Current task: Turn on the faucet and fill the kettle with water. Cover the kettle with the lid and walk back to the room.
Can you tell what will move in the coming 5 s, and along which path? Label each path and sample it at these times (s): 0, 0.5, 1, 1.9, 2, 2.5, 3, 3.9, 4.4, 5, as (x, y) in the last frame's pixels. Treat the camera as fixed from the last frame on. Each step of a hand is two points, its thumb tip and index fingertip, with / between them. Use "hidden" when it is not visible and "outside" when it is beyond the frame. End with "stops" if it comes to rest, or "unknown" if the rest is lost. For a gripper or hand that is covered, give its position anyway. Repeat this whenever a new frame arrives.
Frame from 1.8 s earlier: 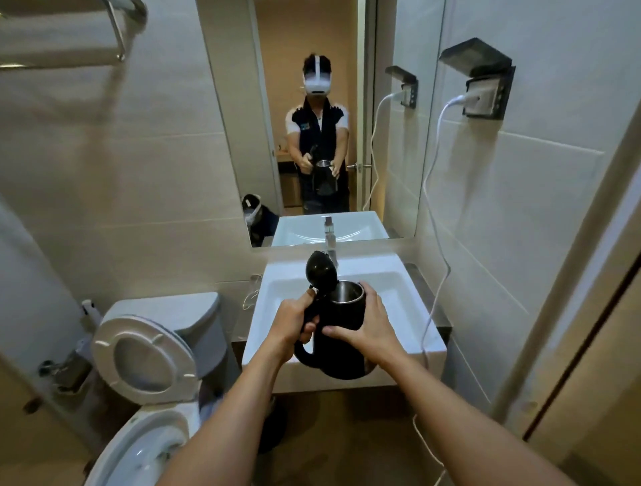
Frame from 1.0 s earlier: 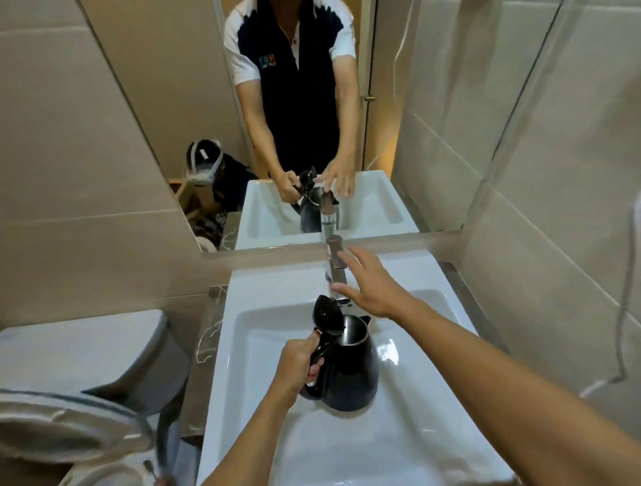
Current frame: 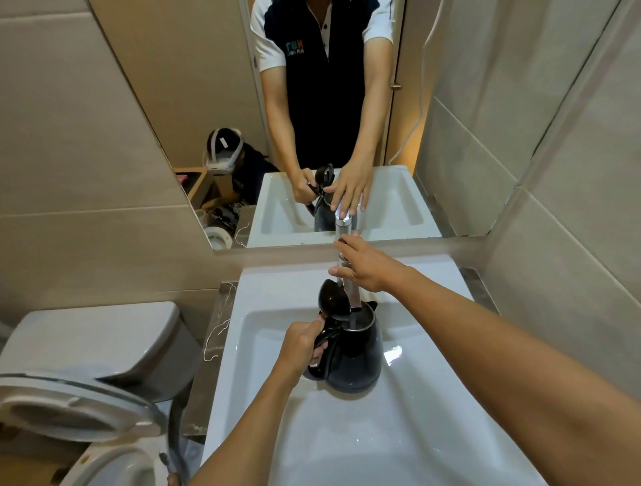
black electric kettle: (352, 348) (349, 349) (349, 352) (348, 367) (346, 375) (321, 419) (201, 447) hidden hidden hidden
left hand: (324, 314)/(323, 343) (323, 314)/(320, 343) (324, 316)/(320, 345) (317, 332)/(317, 366) (313, 339)/(314, 374) (291, 368)/(280, 422) (141, 389)/(134, 473) unknown
right hand: (332, 269)/(338, 242) (333, 269)/(339, 242) (333, 270)/(338, 242) (354, 309)/(360, 271) (354, 340)/(364, 297) (306, 440)/(342, 338) (174, 485)/(230, 313) unknown

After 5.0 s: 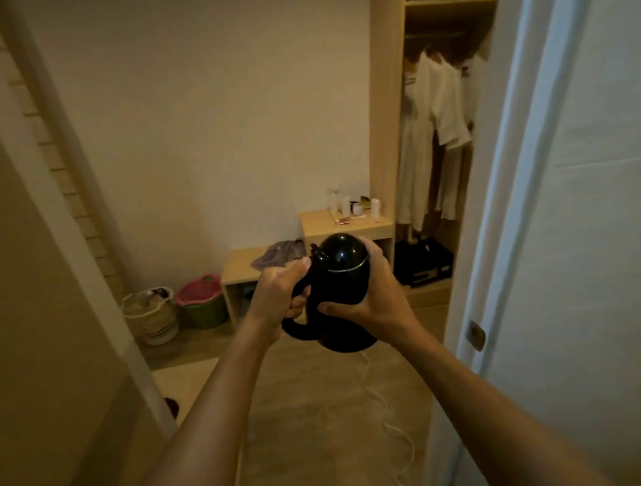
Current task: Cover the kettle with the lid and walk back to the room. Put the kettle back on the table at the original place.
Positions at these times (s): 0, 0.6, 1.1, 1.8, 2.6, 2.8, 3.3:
black electric kettle: (342, 293) (241, 244) (181, 251) (124, 359) (138, 387) stops
left hand: (309, 259)/(311, 281) (220, 231)/(223, 247) (160, 243)/(170, 255) (110, 365)/(124, 370) (128, 391)/(144, 400) (130, 391)/(144, 401) (133, 396)/(145, 403)
right hand: (319, 307)/(348, 240) (231, 255)/(242, 215) (176, 262)/(169, 233) (130, 367)/(107, 356) (147, 395)/(124, 381) (148, 397)/(126, 381) (156, 391)/(128, 372)

